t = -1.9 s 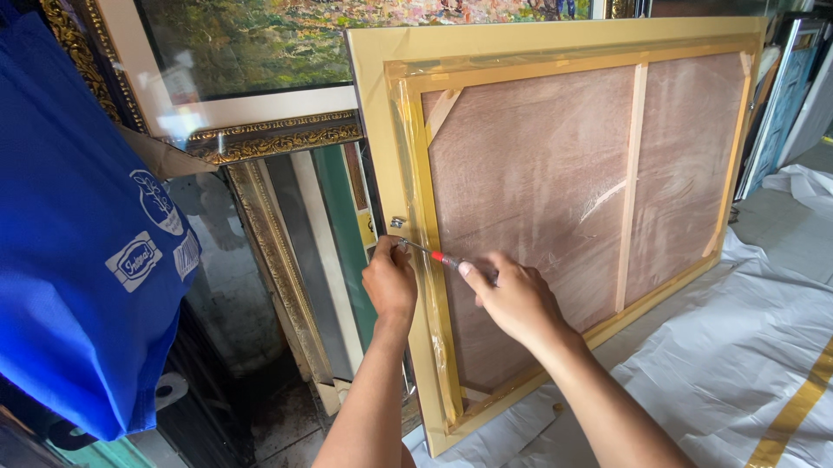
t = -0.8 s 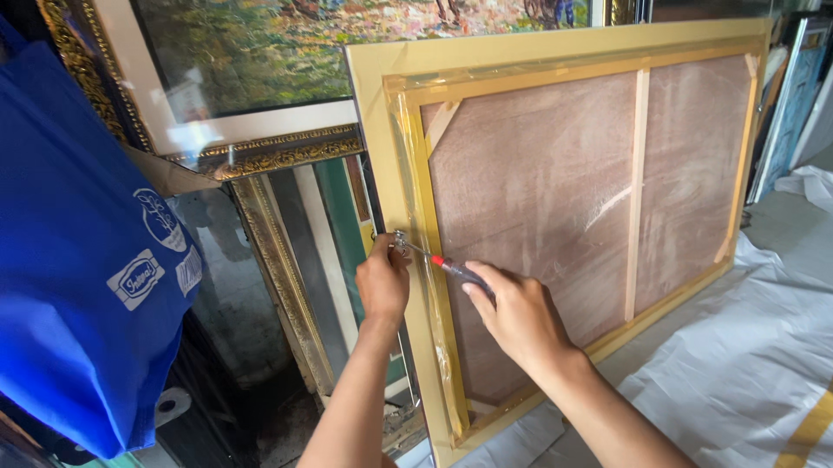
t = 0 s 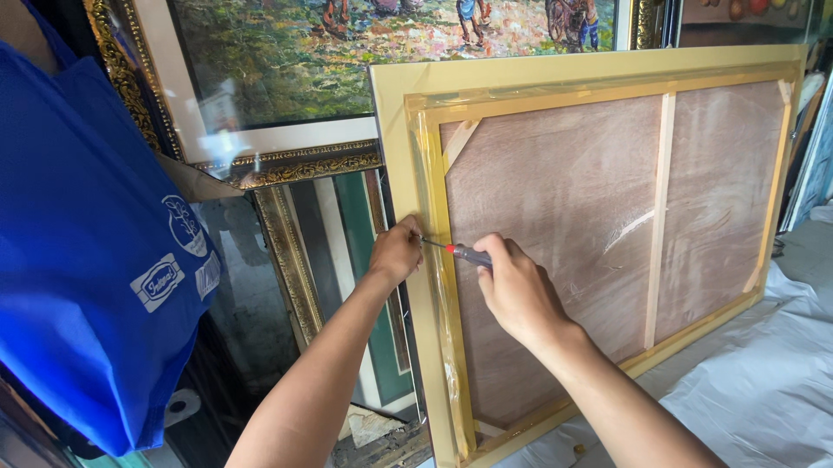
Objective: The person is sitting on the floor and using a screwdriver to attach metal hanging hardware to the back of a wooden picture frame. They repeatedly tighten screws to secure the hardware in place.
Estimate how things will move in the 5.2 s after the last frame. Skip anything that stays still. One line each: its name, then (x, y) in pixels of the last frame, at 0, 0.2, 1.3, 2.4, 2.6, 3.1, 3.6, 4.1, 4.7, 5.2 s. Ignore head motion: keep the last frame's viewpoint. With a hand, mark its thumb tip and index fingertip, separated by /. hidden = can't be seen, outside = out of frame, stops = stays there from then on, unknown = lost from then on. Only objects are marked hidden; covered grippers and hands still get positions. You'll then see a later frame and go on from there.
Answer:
screwdriver with red and dark handle: (463, 252) (459, 252) (458, 253) (473, 258) (487, 261) (484, 273) (467, 266) (458, 262) stops
left hand: (415, 238)/(422, 240) (414, 237)/(422, 235) (409, 235)/(415, 232) (418, 242)/(399, 232) (410, 243)/(386, 228) (422, 239)/(425, 243) (408, 234)/(412, 229) (407, 236)/(400, 228) stops
right hand: (486, 269)/(478, 249) (479, 272)/(475, 253) (482, 274)/(475, 257) (494, 281)/(498, 260) (501, 286)/(500, 260) (497, 296)/(497, 270) (487, 289)/(480, 262) (478, 286)/(466, 262) (476, 288)/(465, 264) (474, 282)/(462, 259)

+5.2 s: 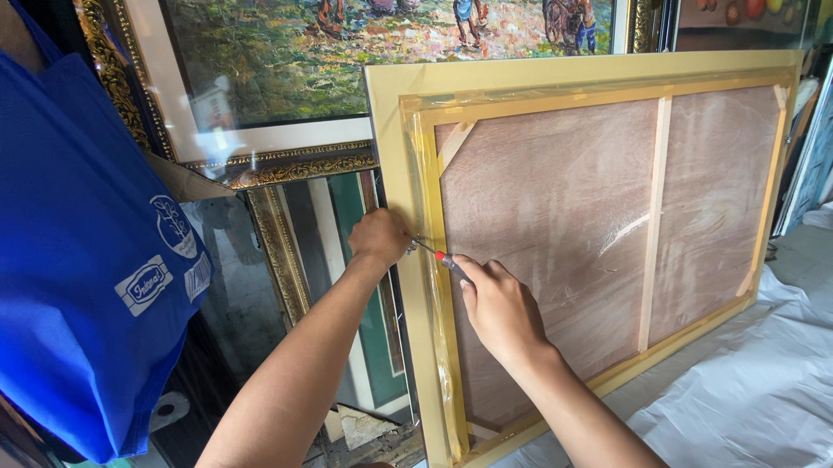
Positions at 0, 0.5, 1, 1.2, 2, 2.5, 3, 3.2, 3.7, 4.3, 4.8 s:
screwdriver with red and dark handle: (449, 263) (444, 255) (445, 256) (443, 256) (443, 257) (445, 255) (460, 252) (458, 254) (460, 249) (455, 253) (454, 240)
left hand: (403, 238)/(393, 231) (409, 239)/(404, 228) (410, 238)/(405, 241) (405, 235)/(408, 238) (403, 236)/(405, 236) (404, 233)/(400, 226) (416, 239)/(396, 224) (413, 237)/(401, 230) stops
right hand: (468, 284)/(457, 261) (464, 276)/(448, 255) (468, 278)/(449, 258) (466, 279)/(449, 260) (465, 278)/(448, 259) (466, 278)/(449, 263) (473, 269)/(486, 241) (481, 275)/(479, 255) (463, 261)/(492, 239) (464, 256)/(476, 247) (467, 225)/(473, 221)

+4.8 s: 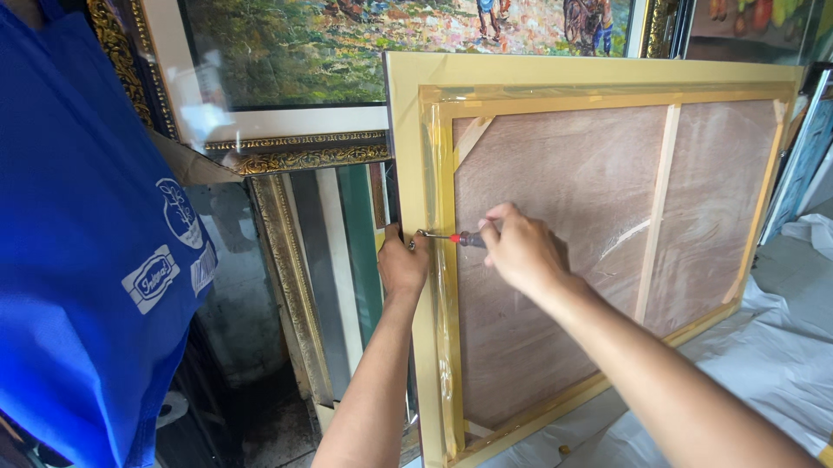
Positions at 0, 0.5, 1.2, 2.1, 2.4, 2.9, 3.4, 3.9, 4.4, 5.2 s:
right hand: (480, 224)/(485, 220) (485, 233)/(481, 226) (496, 262)/(475, 256) (495, 264)/(475, 226) (477, 239)/(467, 239) (472, 238)/(465, 234) (481, 236)/(472, 236) (471, 233)/(458, 233) (467, 235)/(460, 226) (487, 267)/(465, 227)

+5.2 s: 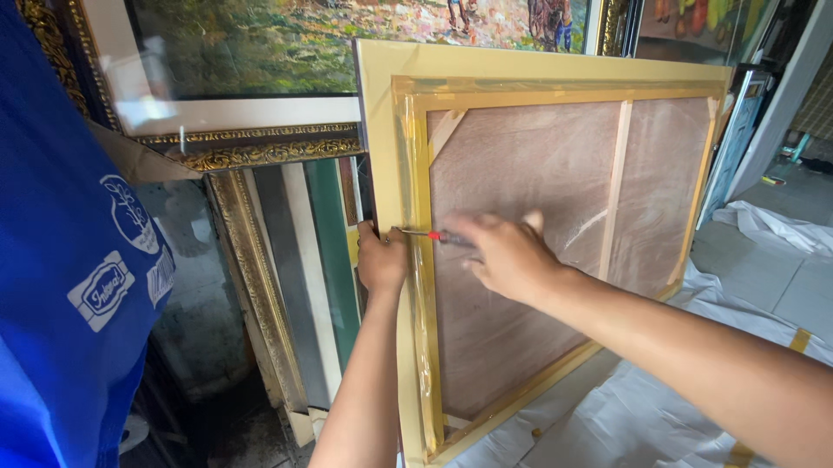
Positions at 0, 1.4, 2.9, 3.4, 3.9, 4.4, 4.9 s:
screwdriver with red and dark handle: (445, 237) (438, 240) outside outside outside outside outside
left hand: (389, 231)/(377, 226) (391, 228)/(378, 229) outside outside outside outside outside
right hand: (466, 262)/(442, 222) (434, 243)/(419, 240) outside outside outside outside outside

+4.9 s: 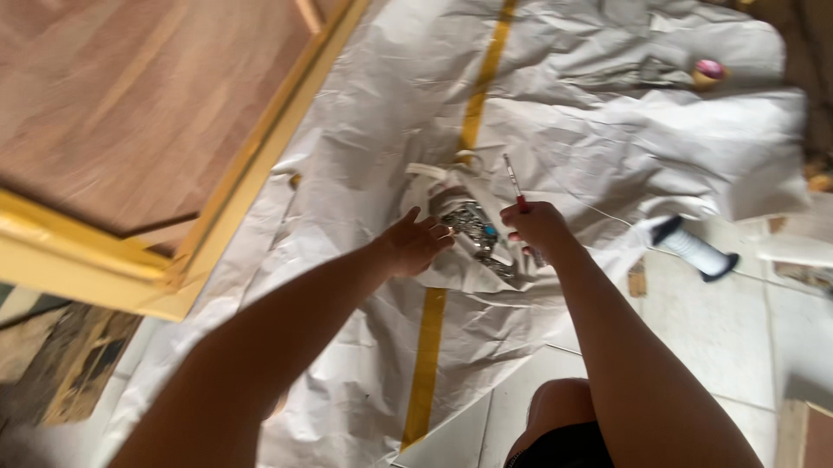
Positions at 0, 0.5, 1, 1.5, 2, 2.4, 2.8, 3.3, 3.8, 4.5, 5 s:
screwdriver with red and dark handle: (523, 208) (505, 219) (508, 211) (493, 208) (219, 146) outside outside hidden hidden hidden hidden
left hand: (428, 259)/(451, 241) (477, 266)/(477, 269) (462, 250)/(465, 252) (469, 250)/(467, 257) (153, 77)/(139, 85) outside outside outside outside outside outside
right hand: (505, 221)/(503, 214) (485, 230)/(480, 225) (491, 221)/(486, 216) (479, 218)/(476, 218) (235, 187)/(239, 123) outside outside unknown

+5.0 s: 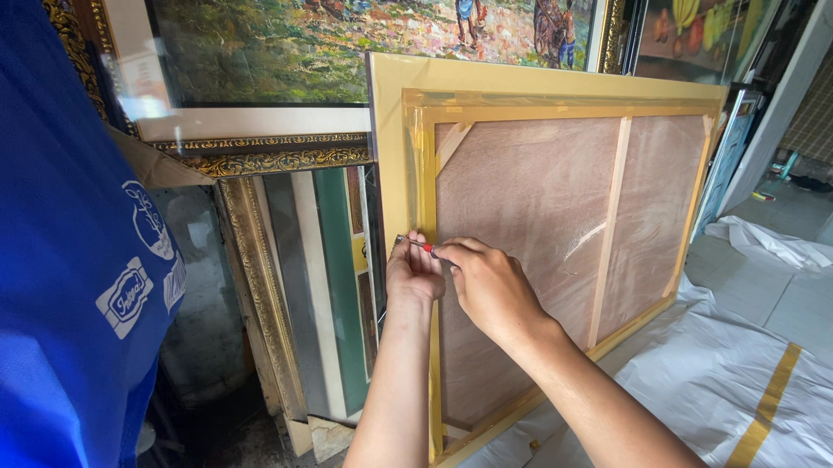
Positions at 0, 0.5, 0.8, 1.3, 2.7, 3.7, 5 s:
left hand: (410, 237)/(410, 235) (408, 237)/(410, 234) (388, 264)/(393, 261) (400, 257)/(382, 239) (398, 251)/(391, 242) stops
right hand: (455, 268)/(437, 258) (456, 268)/(438, 257) (454, 265)/(435, 257) (445, 233)/(460, 236) (456, 276)/(474, 228) (447, 265)/(466, 231) (442, 271)/(434, 271)

